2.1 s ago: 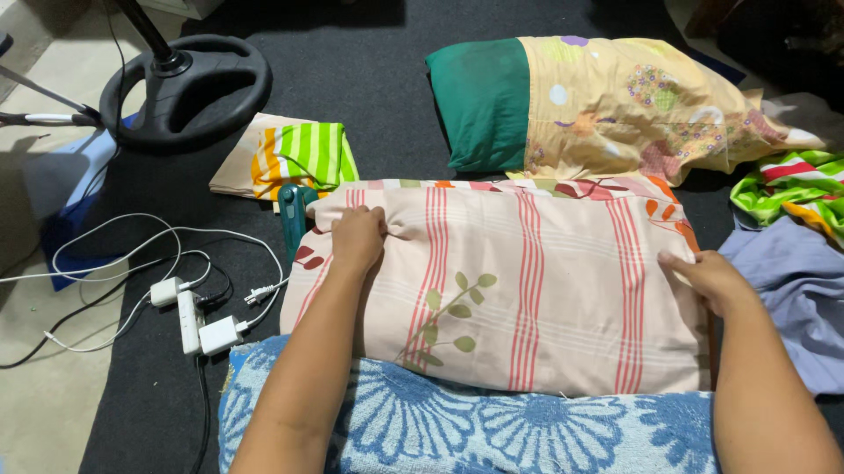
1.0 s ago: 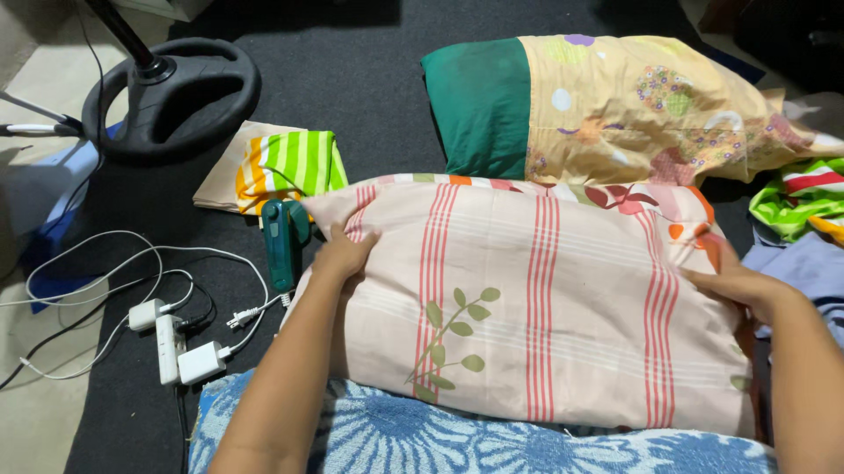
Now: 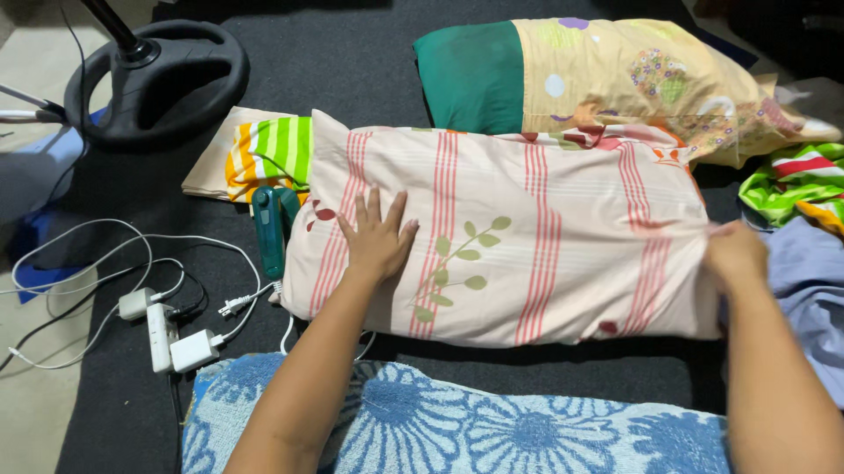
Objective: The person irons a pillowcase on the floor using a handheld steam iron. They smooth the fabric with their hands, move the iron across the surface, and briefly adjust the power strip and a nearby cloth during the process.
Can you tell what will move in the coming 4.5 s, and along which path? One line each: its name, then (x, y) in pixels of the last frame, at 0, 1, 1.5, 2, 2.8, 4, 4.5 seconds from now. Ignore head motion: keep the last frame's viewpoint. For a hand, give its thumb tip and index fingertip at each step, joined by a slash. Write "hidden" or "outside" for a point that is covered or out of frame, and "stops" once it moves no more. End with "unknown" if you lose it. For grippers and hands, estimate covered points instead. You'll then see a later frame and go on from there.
pink striped pillow: (508, 234) (539, 250) (512, 262) (523, 255) (535, 254) (537, 279) (541, 274)
green handheld steam iron: (272, 226) (272, 226) (272, 226) (272, 226) (272, 226) (444, 265) (391, 285)
left hand: (415, 225)/(403, 193) (320, 184)/(302, 170) (386, 211)/(366, 184) (399, 185)/(379, 149) (343, 217)/(322, 231) (383, 275)/(393, 270) (336, 282)/(331, 274)
right hand: (717, 231)/(724, 235) (749, 215)/(796, 207) (709, 210)/(748, 198) (736, 178)/(817, 159) (547, 258)/(560, 219) (440, 273)/(453, 273) (389, 303)/(417, 282)

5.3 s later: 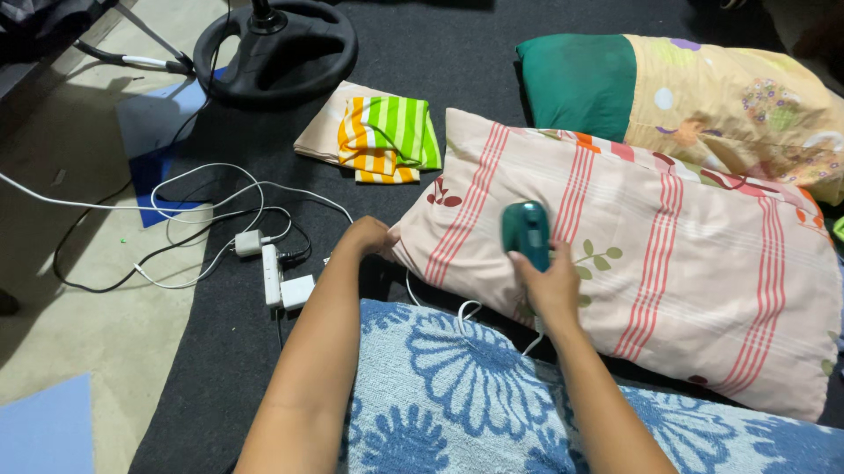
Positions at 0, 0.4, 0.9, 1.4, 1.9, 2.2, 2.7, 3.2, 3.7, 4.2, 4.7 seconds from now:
pink striped pillow: (633, 266) (632, 267) (623, 268) (625, 268) (621, 268) (627, 266) (622, 274) (622, 277) (615, 269) (617, 264) (608, 265)
green handheld steam iron: (529, 238) (441, 259) (508, 234) (467, 225) (474, 237) (556, 237) (577, 240) (500, 230) (538, 224) (468, 184) (451, 174)
left hand: (398, 243)/(392, 245) (375, 264)/(376, 257) (365, 258)/(369, 270) (368, 262)/(370, 273) (366, 265)/(369, 275) (447, 234)/(433, 210) (417, 227)/(403, 231) (423, 219)/(412, 227) (408, 208)/(404, 213) (409, 215)/(405, 218) (405, 219)/(403, 216)
right hand: (510, 256)/(541, 246) (440, 288)/(459, 258) (495, 250)/(522, 240) (459, 249)/(475, 228) (470, 255)/(486, 237) (553, 237)/(550, 245) (579, 246)/(575, 248) (494, 233)/(497, 230) (526, 226)/(526, 226) (461, 190)/(468, 188) (448, 175)/(450, 182)

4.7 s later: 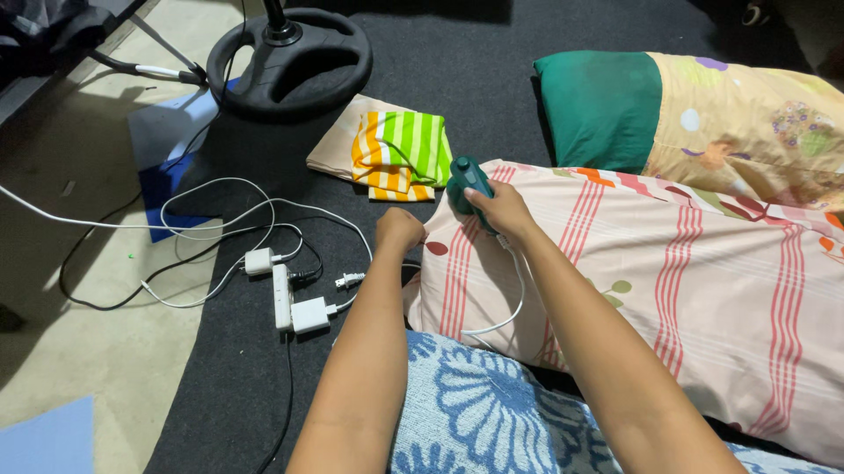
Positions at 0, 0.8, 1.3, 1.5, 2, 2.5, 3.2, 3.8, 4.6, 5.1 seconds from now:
pink striped pillow: (640, 298) (643, 300) (633, 289) (634, 288) (634, 286) stops
green handheld steam iron: (471, 190) (468, 194) (637, 208) (611, 206) (583, 217) (505, 226) (528, 248) (575, 265) (577, 274) (555, 243)
left hand: (422, 235)/(420, 232) (420, 234)/(418, 230) (413, 229)/(405, 225) (415, 230)/(408, 230) (410, 218)/(409, 217) (414, 222)/(413, 220) (414, 223)/(414, 221) (411, 222)/(411, 219) (410, 218)/(411, 215) (453, 232)/(436, 240)
right hand: (469, 193)/(470, 199) (471, 192)/(472, 201) (631, 204)/(623, 219) (610, 200)/(601, 212) (577, 221)/(576, 230) (505, 234)/(503, 238) (524, 258)/(527, 251) (562, 275)/(565, 271) (559, 288)/(567, 281) (576, 244)/(599, 239)

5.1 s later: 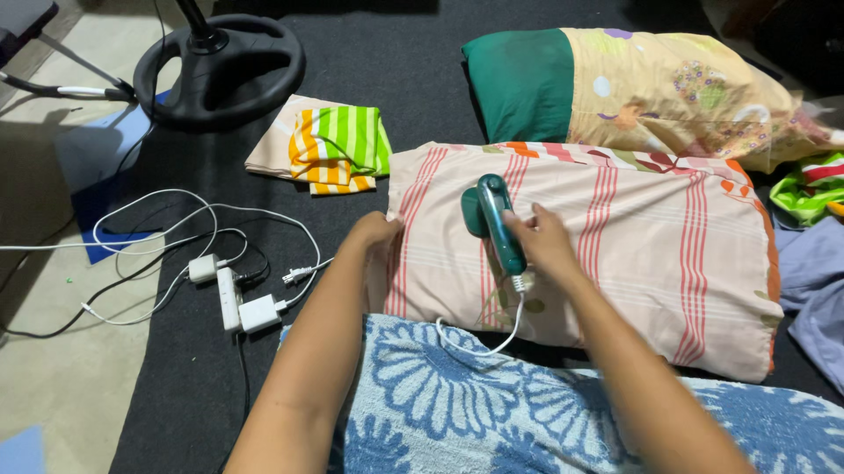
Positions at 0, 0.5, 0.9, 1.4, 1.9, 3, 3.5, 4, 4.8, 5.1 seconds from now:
pink striped pillow: (575, 250) (576, 248) (566, 208) (571, 210) (563, 214) (563, 214) (589, 217) (588, 222) (581, 218) (579, 223)
green handheld steam iron: (496, 220) (494, 190) (494, 190) (494, 190) (667, 172) (715, 196) (560, 237) (492, 237) (425, 267) (496, 254)
left hand: (402, 223)/(389, 233) (424, 231)/(394, 219) (434, 190)/(407, 177) (434, 214)/(411, 200) (547, 216)/(564, 193) (547, 270)/(555, 206) (417, 236)/(399, 219) (410, 231)/(408, 238) (368, 277)/(375, 264) (362, 268)/(377, 264)
right hand: (512, 218)/(535, 212) (621, 313)/(624, 253) (617, 234)/(616, 191) (537, 212)/(550, 202) (644, 204)/(648, 210) (679, 231)/(691, 234) (551, 269)/(567, 255) (485, 267)/(517, 235) (435, 303)/(447, 252) (485, 282)/(519, 246)

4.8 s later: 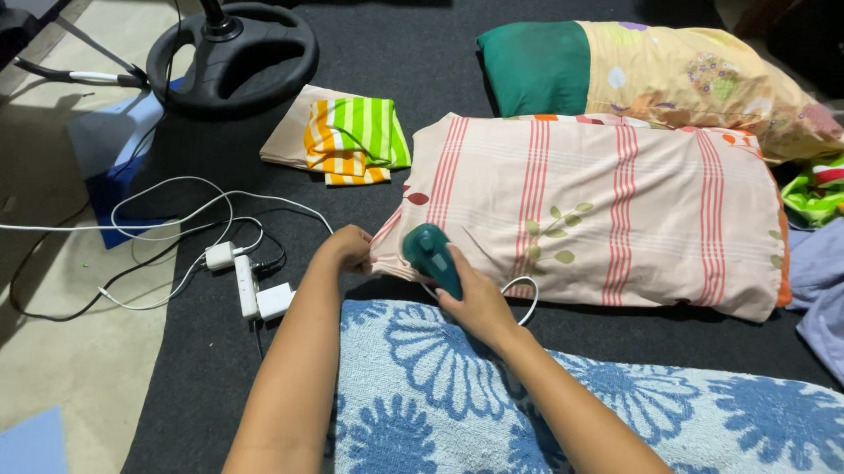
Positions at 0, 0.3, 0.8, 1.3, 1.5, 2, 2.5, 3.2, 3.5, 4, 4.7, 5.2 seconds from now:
pink striped pillow: (591, 213) (590, 218) (591, 221) (594, 217) (594, 217) (594, 217) (592, 223) (593, 219) (552, 213) (537, 224) stops
green handheld steam iron: (433, 258) (504, 247) (511, 230) (491, 251) (605, 234) (564, 191) (418, 160) (414, 145) (359, 134) (424, 136) (454, 180) (454, 180)
left hand: (373, 268)/(380, 256) (367, 259)/(383, 256) (367, 267)/(380, 261) (395, 222)/(391, 209) (476, 212)/(467, 191) (571, 257)/(563, 254) (439, 209)/(424, 190) (442, 198)/(434, 191) (385, 190)/(373, 184) (448, 185)/(443, 182) (360, 180)/(358, 183) (262, 270)/(246, 274)
right hand: (441, 293)/(455, 243) (492, 274)/(528, 240) (499, 255)/(528, 220) (489, 278)/(515, 241) (595, 240)/(594, 243) (569, 221)/(561, 207) (564, 311)/(583, 236) (572, 259)/(566, 232) (529, 264)/(516, 225) (501, 280)/(504, 235) (435, 229)/(427, 217) (356, 290)/(356, 274)

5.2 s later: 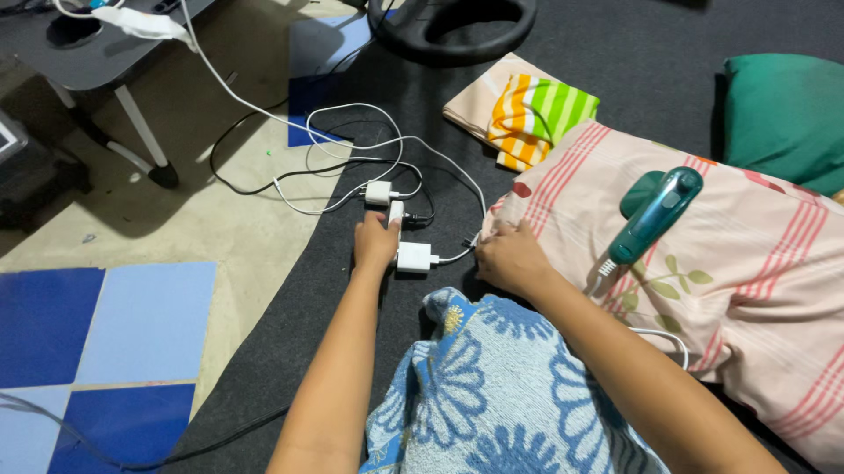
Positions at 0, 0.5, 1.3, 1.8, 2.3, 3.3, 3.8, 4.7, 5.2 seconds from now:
white power strip: (394, 226) (394, 230) (389, 229) (387, 229) (387, 228) (392, 229) (387, 231) (326, 239) (318, 245)
left hand: (396, 220)/(380, 218) (392, 228)/(389, 222) (388, 227)/(391, 223) (386, 225)/(391, 223) (385, 226)/(390, 225) (394, 225)/(386, 220) (425, 271)/(387, 212) (370, 272)/(320, 221) (495, 199)/(471, 174)
right hand: (483, 278)/(487, 263) (495, 246)/(495, 237) (439, 212)/(441, 215) (425, 231)/(429, 234) (419, 233)/(418, 234) (558, 232)/(553, 226) (712, 386)/(744, 360) (676, 389)/(726, 353) (804, 386)/(790, 386)

